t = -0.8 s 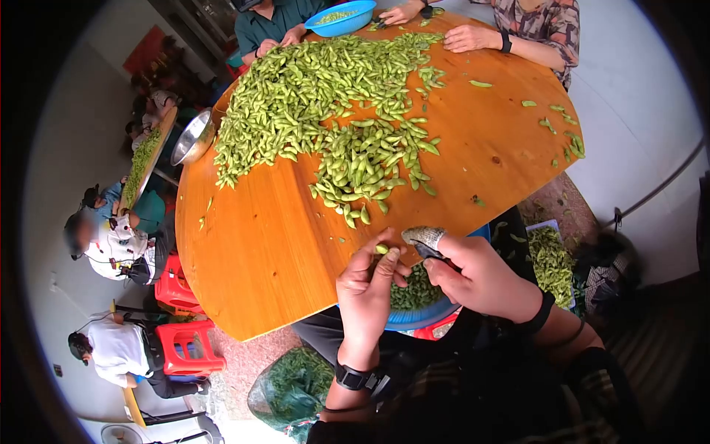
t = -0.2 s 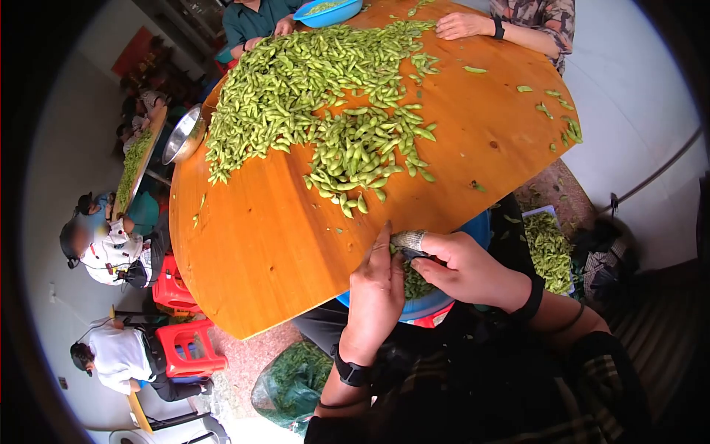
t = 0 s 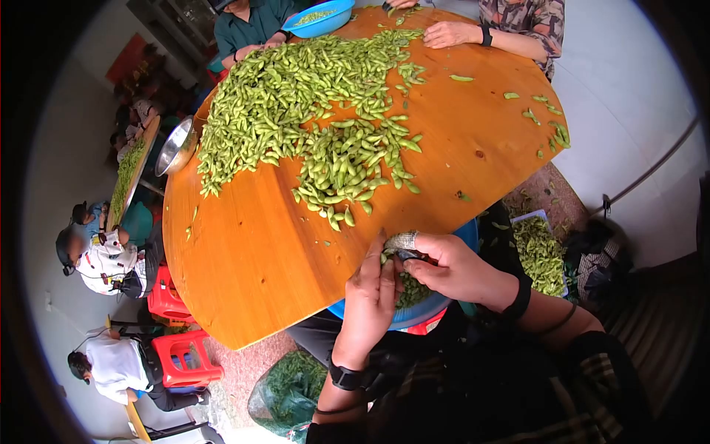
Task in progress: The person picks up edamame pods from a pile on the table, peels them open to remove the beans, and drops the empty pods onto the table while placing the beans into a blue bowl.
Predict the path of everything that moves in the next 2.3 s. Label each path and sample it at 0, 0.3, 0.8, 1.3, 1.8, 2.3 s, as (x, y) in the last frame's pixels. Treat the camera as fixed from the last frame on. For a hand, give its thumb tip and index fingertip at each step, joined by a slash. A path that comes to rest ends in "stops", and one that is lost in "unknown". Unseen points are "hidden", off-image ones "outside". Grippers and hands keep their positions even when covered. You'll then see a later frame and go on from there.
green edamame pod: (388, 254) (391, 240) (421, 236) (428, 264) (432, 265) (509, 226)
small black peeling tool: (413, 256) (423, 244) (444, 231) (446, 265) (451, 266) (524, 224)
left hand: (392, 267)/(383, 238) (391, 249)/(392, 231) (414, 239)/(417, 234) (428, 260)/(431, 266) (425, 266)/(430, 271) (412, 234)/(415, 226)
right hand: (407, 265)/(393, 256) (421, 255)/(403, 246) (433, 248)/(433, 229) (444, 274)/(453, 260) (443, 276)/(453, 266) (519, 233)/(523, 231)

